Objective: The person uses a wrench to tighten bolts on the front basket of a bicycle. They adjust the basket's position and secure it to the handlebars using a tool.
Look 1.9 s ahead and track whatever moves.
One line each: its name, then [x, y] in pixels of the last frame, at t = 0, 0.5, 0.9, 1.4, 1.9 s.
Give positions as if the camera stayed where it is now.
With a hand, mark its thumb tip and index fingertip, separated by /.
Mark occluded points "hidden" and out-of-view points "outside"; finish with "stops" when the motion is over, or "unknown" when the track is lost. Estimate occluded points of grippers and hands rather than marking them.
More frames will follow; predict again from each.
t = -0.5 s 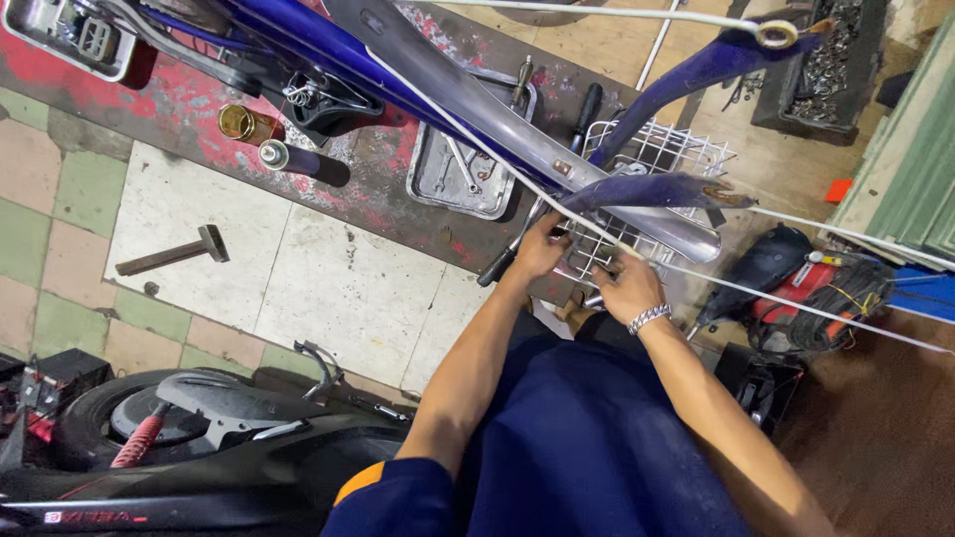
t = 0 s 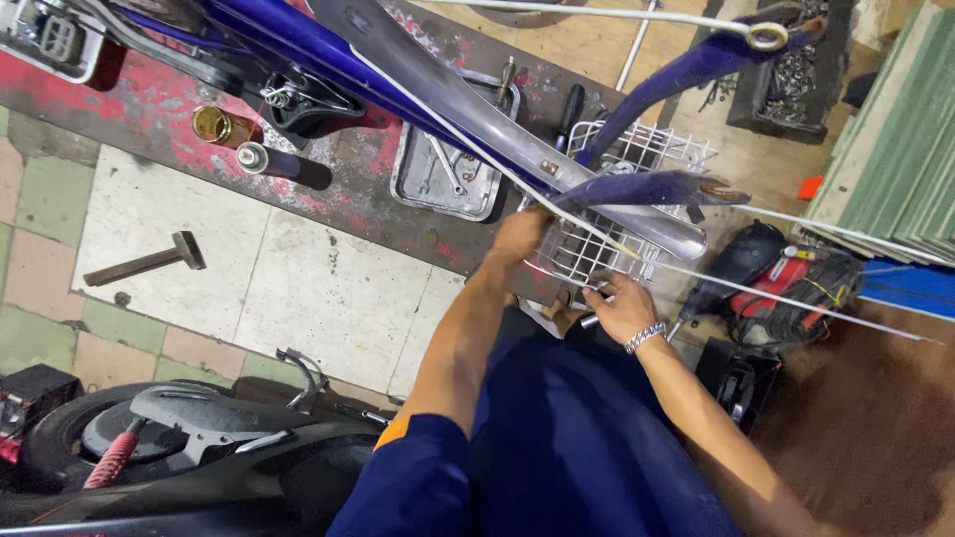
chrome socket wrench: [591, 318] [586, 322] [587, 335] [589, 336] [623, 324]
left hand: [547, 225]/[550, 216] [505, 253]/[507, 240] [521, 224]/[523, 210] [505, 242]/[501, 235] [535, 272]/[526, 265]
right hand: [587, 295]/[596, 280] [583, 304]/[598, 290] [578, 310]/[583, 298] [580, 312]/[585, 300] [610, 305]/[605, 296]

